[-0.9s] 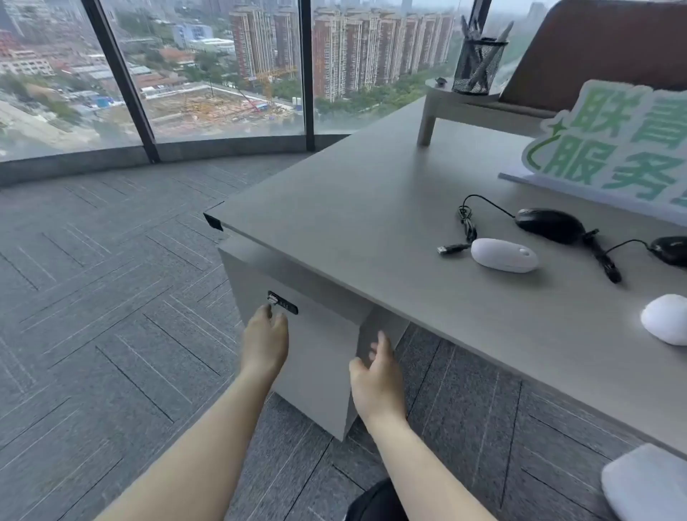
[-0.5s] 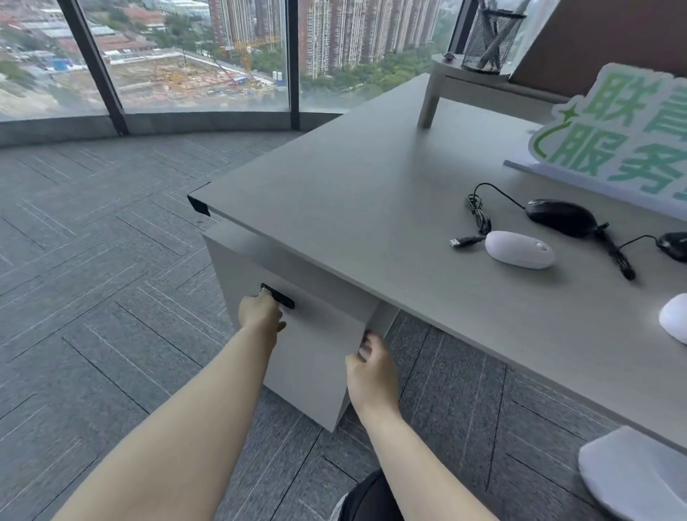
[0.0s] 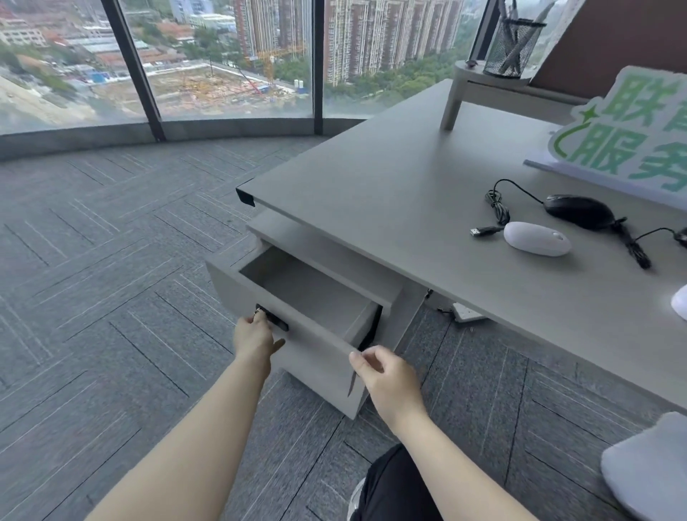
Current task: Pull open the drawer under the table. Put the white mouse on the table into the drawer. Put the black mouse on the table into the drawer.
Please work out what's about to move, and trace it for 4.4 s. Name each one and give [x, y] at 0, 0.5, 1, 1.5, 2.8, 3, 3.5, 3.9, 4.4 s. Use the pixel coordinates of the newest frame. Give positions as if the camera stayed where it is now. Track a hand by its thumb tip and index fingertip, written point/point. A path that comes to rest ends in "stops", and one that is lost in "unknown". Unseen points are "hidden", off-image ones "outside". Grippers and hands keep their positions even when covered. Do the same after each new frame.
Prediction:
grey desk drawer: [295, 306] [244, 371] [243, 385] stops
white oval wireless mouse: [537, 238] [537, 238] [537, 238] [543, 239] [252, 331] [257, 328] hidden hidden hidden
white wireless mouse: [681, 302] [681, 302] [681, 302] outside [303, 318] [310, 319] hidden hidden hidden
left hand: [260, 315]/[263, 318] [149, 420]/[162, 418] [204, 342]/[209, 325] [563, 258]/[566, 219] [263, 332]/[244, 322] [272, 331]/[252, 321] [334, 228]/[340, 215] [587, 229]/[574, 198] [601, 229]/[589, 197]
right hand: [352, 351]/[355, 368] outside/[267, 517] [366, 394]/[363, 412] outside [301, 335]/[301, 312] [305, 345]/[301, 317] [396, 229]/[379, 220] outside/[685, 212] outside

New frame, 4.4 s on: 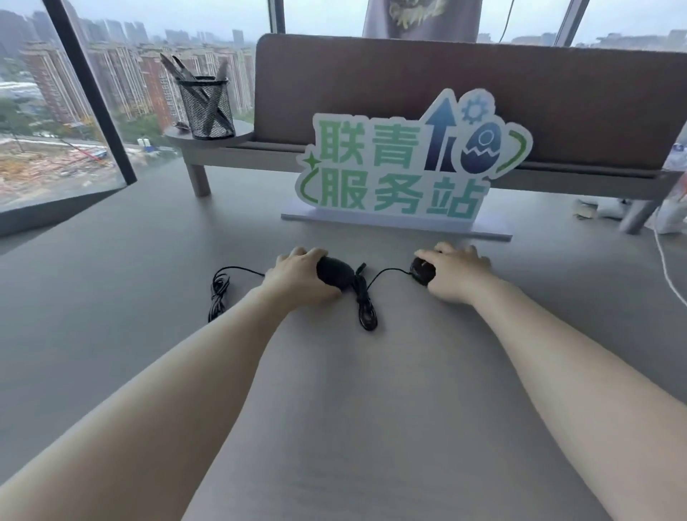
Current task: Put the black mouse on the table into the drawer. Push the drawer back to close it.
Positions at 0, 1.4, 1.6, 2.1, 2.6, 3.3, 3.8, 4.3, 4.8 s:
black wired mouse: [327, 273] hidden hidden outside hidden hidden hidden hidden hidden
black wired mouse: [432, 270] outside outside outside hidden hidden hidden hidden hidden
left hand: [336, 290]/[325, 252] outside outside outside unknown
right hand: [439, 282]/[418, 251] outside outside outside unknown

